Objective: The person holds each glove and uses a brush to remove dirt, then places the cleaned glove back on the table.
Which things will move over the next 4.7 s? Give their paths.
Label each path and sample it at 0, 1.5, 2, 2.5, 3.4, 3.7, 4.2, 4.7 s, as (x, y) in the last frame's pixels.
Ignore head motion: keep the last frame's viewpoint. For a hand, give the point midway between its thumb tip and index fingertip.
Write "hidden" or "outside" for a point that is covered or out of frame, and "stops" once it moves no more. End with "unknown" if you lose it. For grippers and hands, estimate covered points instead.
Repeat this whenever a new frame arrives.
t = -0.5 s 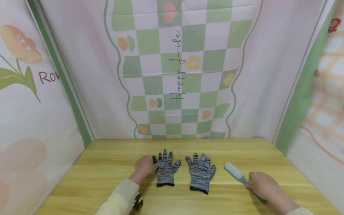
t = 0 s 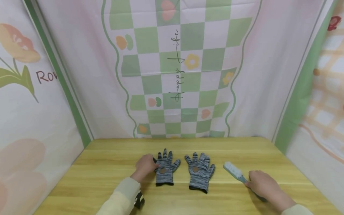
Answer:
blue-gray cleaning brush: (244, 181) hidden (245, 182) (240, 177) (231, 166) (221, 164) (204, 168) (193, 174)
left hand: (164, 167) (162, 160) (162, 160) (162, 159) (164, 158) (165, 159) (169, 157) (173, 162)

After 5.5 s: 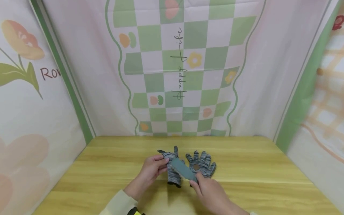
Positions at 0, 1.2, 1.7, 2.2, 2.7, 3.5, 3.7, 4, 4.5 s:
right hand: (198, 183) (205, 186) (203, 179) (198, 182) (199, 184) (205, 184) (206, 181) (202, 179) (199, 182)

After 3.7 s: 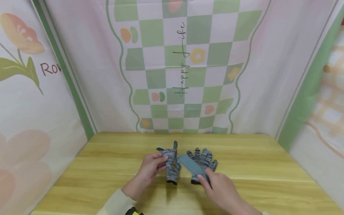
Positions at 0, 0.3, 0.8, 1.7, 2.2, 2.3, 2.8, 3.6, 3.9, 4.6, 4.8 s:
blue-gray cleaning brush: (197, 171) (193, 169) (191, 173) (193, 176) (197, 172) (197, 171) (191, 172) (191, 176) (192, 178) (197, 172) (195, 171)
right hand: (207, 179) (203, 177) (200, 180) (203, 183) (208, 181) (207, 180) (201, 181) (201, 184) (202, 184) (208, 181) (206, 180)

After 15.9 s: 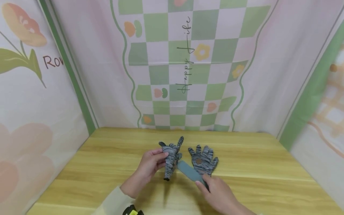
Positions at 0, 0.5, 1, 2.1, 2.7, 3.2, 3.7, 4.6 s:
blue-gray cleaning brush: (196, 177) (194, 171) (192, 172) (197, 170) (192, 172) (199, 173) (195, 169) (198, 175)

